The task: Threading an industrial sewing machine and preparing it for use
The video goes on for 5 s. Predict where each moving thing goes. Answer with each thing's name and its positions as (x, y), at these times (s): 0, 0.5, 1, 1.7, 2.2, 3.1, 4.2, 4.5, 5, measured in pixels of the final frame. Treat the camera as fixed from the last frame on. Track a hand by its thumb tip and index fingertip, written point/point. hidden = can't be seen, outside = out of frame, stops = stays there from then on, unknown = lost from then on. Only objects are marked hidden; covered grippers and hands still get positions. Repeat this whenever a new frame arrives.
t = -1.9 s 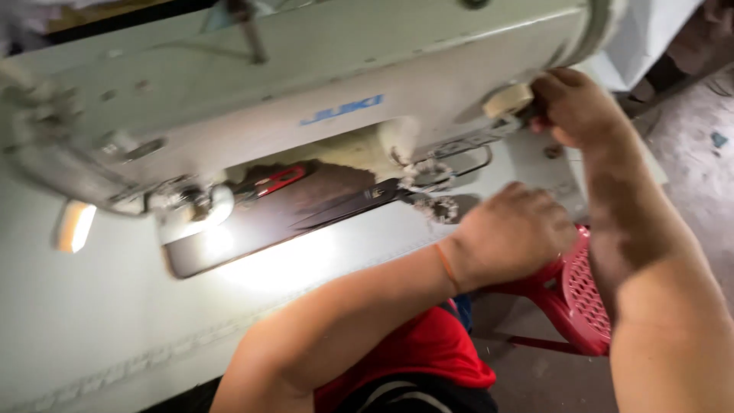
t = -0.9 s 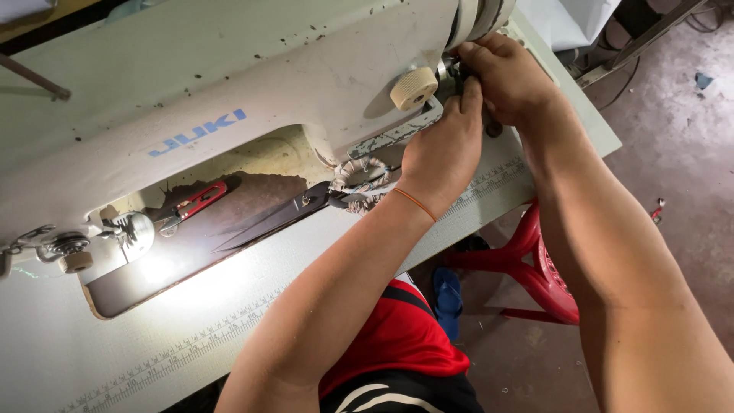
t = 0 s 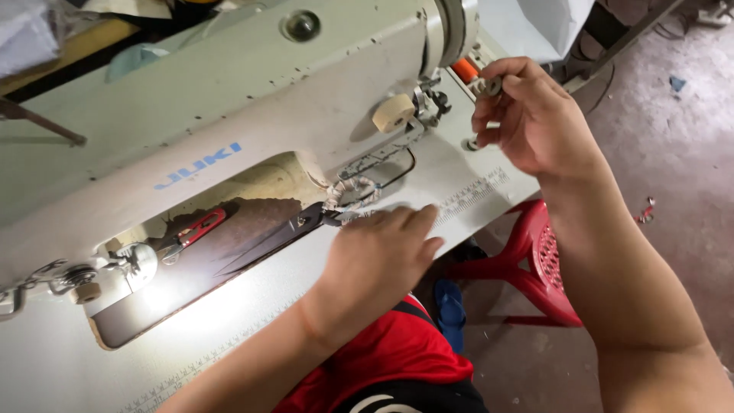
metal bobbin with dark green thread: (491, 86) (422, 216) (417, 230) (388, 252) (356, 284) (349, 264) (260, 283) (266, 286) (280, 282)
left hand: (436, 241)/(432, 216) (398, 244)/(390, 208) (395, 245)/(394, 240) (364, 261)/(362, 259) (342, 269)/(342, 265) (337, 278)/(336, 276) (54, 331)/(75, 312) (41, 317)/(62, 322) (75, 382)/(93, 359)
right hand: (504, 80)/(485, 79) (436, 210)/(418, 209) (423, 234)/(414, 213) (392, 257)/(382, 233) (361, 293)/(351, 276) (355, 274)/(351, 257) (273, 285)/(263, 275) (274, 290)/(270, 278) (284, 286)/(279, 268)

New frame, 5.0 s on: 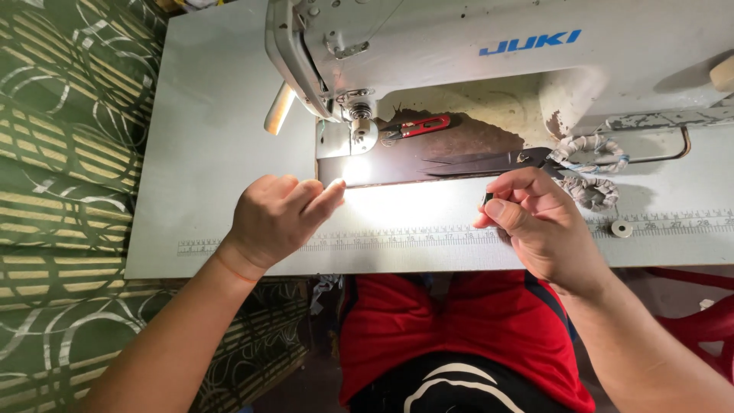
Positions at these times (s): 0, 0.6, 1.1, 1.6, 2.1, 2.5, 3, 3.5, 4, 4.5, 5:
metal bobbin with dark green thread: (487, 200) (493, 206) (482, 199) (453, 205) (427, 211) (423, 213) (436, 204) (463, 184) (433, 212) (443, 197) (611, 155)
left hand: (320, 191)/(337, 181) (321, 159)/(335, 149) (407, 217)/(401, 208) (433, 248)/(434, 241) (409, 215)/(414, 213) (401, 216)/(408, 217) (415, 217)/(421, 212) (421, 216)/(427, 213) (426, 194)/(421, 197) (437, 190)/(432, 195) (441, 189)/(436, 192)
right hand: (491, 204)/(491, 187) (493, 211)/(493, 193) (485, 208)/(487, 187) (461, 206)/(457, 193) (433, 215)/(426, 204) (438, 211)/(422, 205) (438, 208)/(439, 191) (475, 186)/(470, 177) (445, 222)/(436, 205) (454, 205)/(446, 192) (453, 204)/(453, 191)

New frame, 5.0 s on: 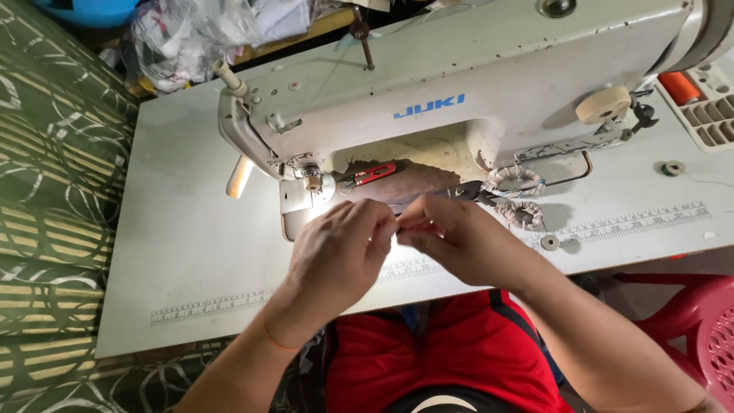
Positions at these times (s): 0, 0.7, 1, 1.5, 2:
metal bobbin with dark green thread: (524, 181) (732, 97) (665, 90) hidden hidden
left hand: (390, 226)/(387, 229) (405, 243)/(405, 244) (411, 245)/(409, 244) stops
right hand: (404, 238)/(403, 227) outside (677, 82)/(663, 91) (663, 79)/(645, 87) (648, 80)/(630, 101)

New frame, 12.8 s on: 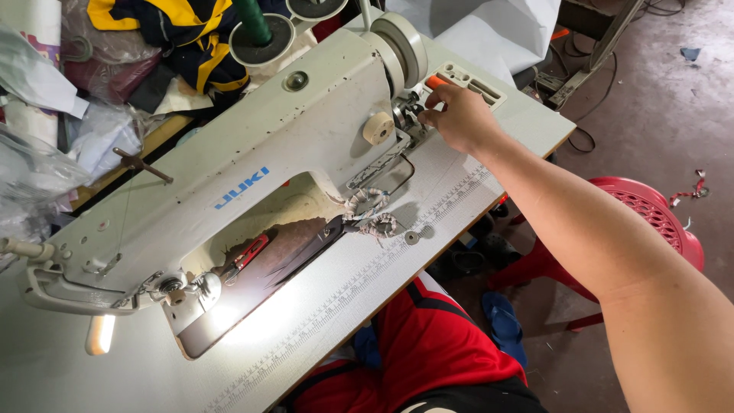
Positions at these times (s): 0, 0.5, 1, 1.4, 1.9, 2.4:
right hand: (419, 118)/(425, 111) (418, 118)/(425, 108) (419, 120)/(426, 117) (437, 102)/(443, 101) (427, 77)/(423, 81) (428, 121)/(427, 129)

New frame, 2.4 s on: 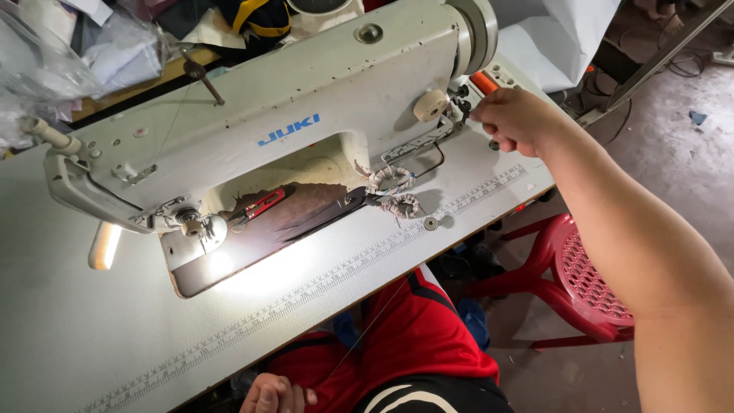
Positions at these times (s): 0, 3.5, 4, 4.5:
strand of dark green thread: (361, 335) (376, 324) (376, 323) (352, 362)
right hand: (477, 114)/(472, 122) (477, 108)/(481, 117) (477, 107)/(480, 116) (463, 114)/(471, 101)

